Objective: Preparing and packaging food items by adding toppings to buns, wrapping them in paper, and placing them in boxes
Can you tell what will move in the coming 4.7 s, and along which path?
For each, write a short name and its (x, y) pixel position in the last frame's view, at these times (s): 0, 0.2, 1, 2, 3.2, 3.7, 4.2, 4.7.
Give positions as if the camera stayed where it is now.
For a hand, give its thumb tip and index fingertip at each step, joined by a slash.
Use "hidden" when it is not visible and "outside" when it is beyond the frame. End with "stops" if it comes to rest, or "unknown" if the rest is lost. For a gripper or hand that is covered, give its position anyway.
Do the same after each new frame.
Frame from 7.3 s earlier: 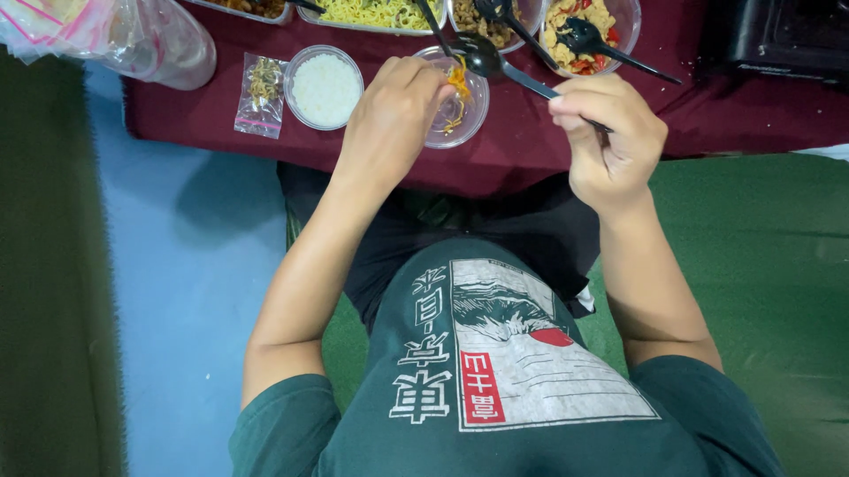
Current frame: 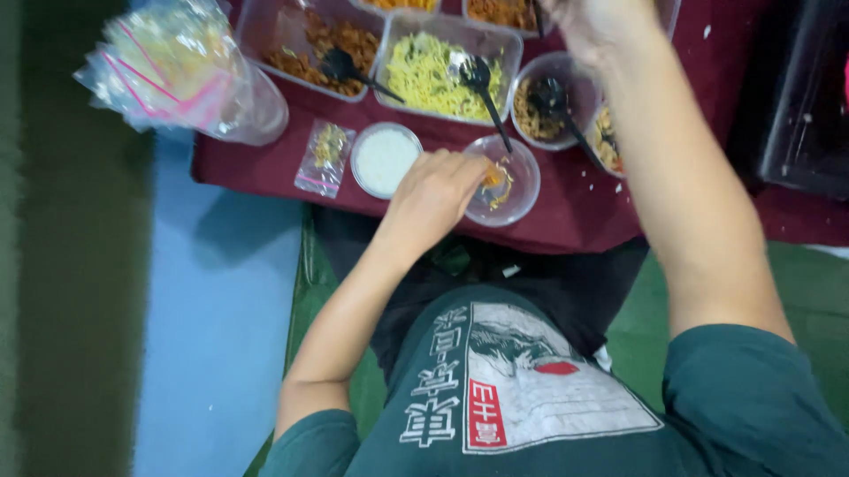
black plastic spork: hidden (535, 61) (564, 182) (537, 165) (586, 150) (546, 184) (519, 183) (519, 183)
small zip bag of orange topping: (491, 176) (482, 166) (492, 185) (509, 208) (493, 193) (482, 181) (496, 180) (522, 230)
left hand: (485, 177)/(490, 168) (476, 175)/(478, 168) (487, 193)/(491, 186) (503, 189)/(510, 187) (486, 176)/(499, 175) (474, 166)/(476, 139) (480, 174)/(492, 137) (519, 231)/(517, 215)

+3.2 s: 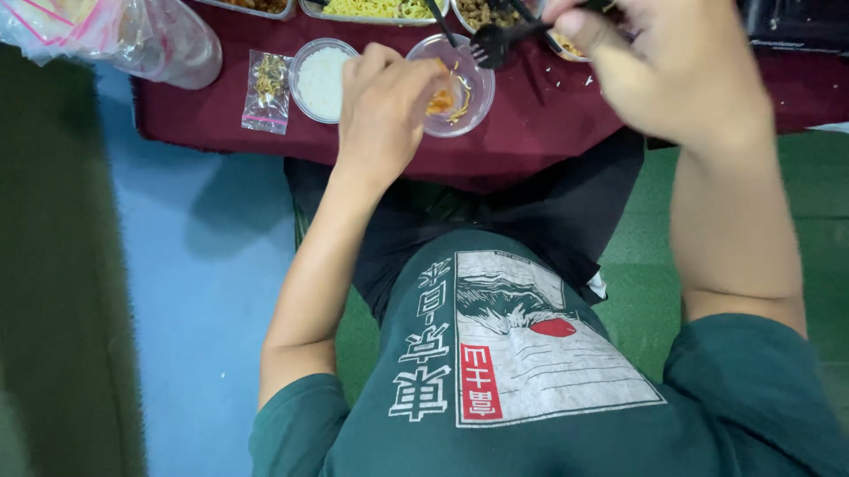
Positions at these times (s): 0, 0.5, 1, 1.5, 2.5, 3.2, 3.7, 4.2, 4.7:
black plastic spork: (532, 28) (505, 86) (487, 91) stops
small zip bag of orange topping: (439, 98) (423, 87) (424, 74) (475, 123) (394, 131) (248, 88) (248, 71) (256, 61) (256, 61)
left hand: (432, 83)/(444, 78) (417, 73)/(411, 37) (418, 74)/(412, 16) (466, 131)/(461, 112) (363, 123)/(356, 127) (261, 132)/(256, 128) (283, 106)/(272, 91) (350, 112)/(326, 90) (447, 135)/(404, 84)
right hand: (566, 25)/(551, 21) (525, 92)/(520, 86) (514, 106)/(525, 76) (474, 125)/(477, 121) (447, 135)/(445, 121) (470, 144)/(469, 137) (498, 132)/(497, 133) (460, 139)/(505, 101) (517, 139)/(538, 105)

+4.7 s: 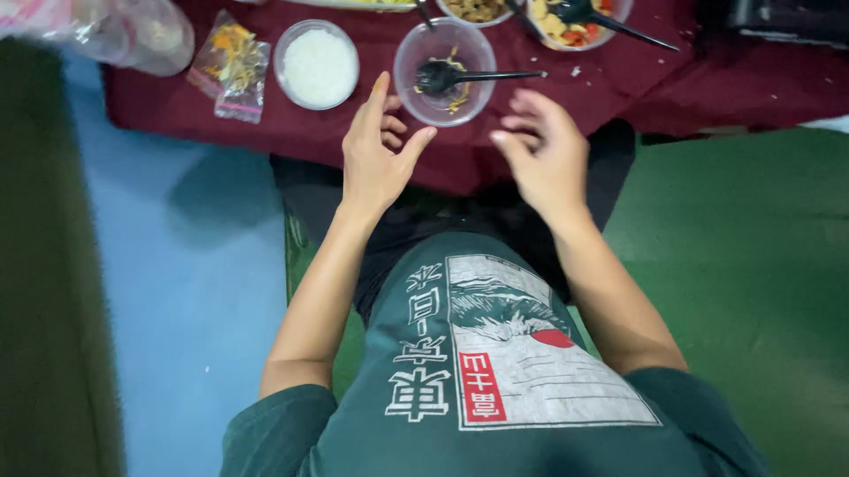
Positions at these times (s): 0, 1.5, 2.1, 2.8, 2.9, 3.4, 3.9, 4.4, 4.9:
clear cup of white rice: (317, 65) (363, 44) (365, 115) (362, 123) (355, 122) (342, 120) (344, 108) (327, 107) (323, 107)
blue rice paddle: hidden hidden (425, 105) (416, 131) (415, 123) (390, 144) (390, 110) (378, 137) (350, 113)
left hand: (425, 130)/(380, 77) (402, 100)/outside (294, 109)/(354, 65) (312, 106)/(344, 81) (311, 111)/(341, 84) (292, 116)/(338, 88) (291, 101)/(333, 100) (276, 91)/(320, 75) (266, 105)/(325, 73)

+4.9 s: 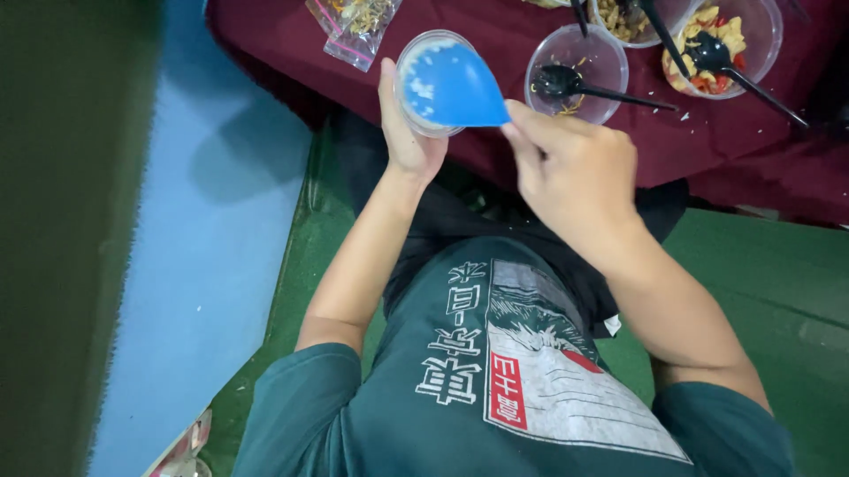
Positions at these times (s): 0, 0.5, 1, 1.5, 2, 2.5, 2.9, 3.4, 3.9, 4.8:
clear cup of white rice: (439, 83) (446, 93) (447, 86) (449, 78) (447, 74) (443, 75) (446, 80) (466, 68) (464, 79) (459, 89)
blue rice paddle: (476, 98) (484, 113) (478, 107) (487, 88) (491, 97) (475, 108) (492, 105) (498, 90) (504, 91) (503, 114)
left hand: (383, 64)/(448, 51) (393, 68)/(455, 84) (408, 69)/(452, 41) (396, 57)/(450, 33) (388, 58)/(452, 46) (398, 61)/(444, 45) (398, 65)/(462, 46) (411, 47)/(474, 67) (416, 71)/(456, 38) (410, 74)/(451, 46)
right hand: (519, 127)/(502, 108) (523, 131)/(510, 116) (520, 136)/(502, 122) (532, 121)/(518, 103) (534, 128)/(513, 112) (519, 134)/(504, 133) (532, 134)/(520, 115) (539, 126)/(525, 103) (547, 127)/(530, 110) (545, 133)/(529, 122)

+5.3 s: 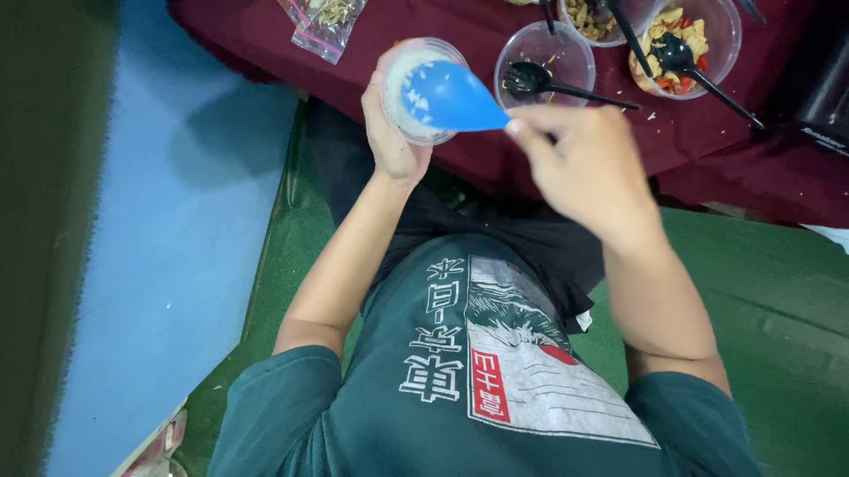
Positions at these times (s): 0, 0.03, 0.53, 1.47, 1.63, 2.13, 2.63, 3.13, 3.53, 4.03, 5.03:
small zip bag of orange topping: (308, 8) (308, 8) (308, 8) (308, 8) (308, 8) (308, 8) (308, 8) (308, 8) outside outside outside
small zip bag of brown topping: (329, 23) (329, 23) (329, 23) (329, 23) (329, 23) (329, 23) (329, 23) (329, 23) outside (328, 4) outside
clear cup of white rice: (423, 90) (422, 88) (428, 92) (415, 83) (416, 66) (451, 25) (432, 32) (432, 32) (425, 29) (411, 35) outside
blue rice paddle: (476, 106) (471, 112) (481, 105) (584, 75) (817, 77) hidden hidden hidden hidden outside outside
left hand: (375, 74)/(416, 45) (374, 73)/(414, 44) (382, 68)/(425, 45) (369, 65)/(380, 56) (371, 52)/(387, 44) (431, 45)/(402, 15) (342, 69)/(313, 10) (320, 48)/(308, 2) (310, 17)/(306, 13) (311, 12)/(307, 8) outside
right hand: (517, 125)/(504, 114) (512, 132)/(497, 122) (519, 129)/(505, 111) (615, 134)/(604, 115) (803, 136)/(814, 106) unknown

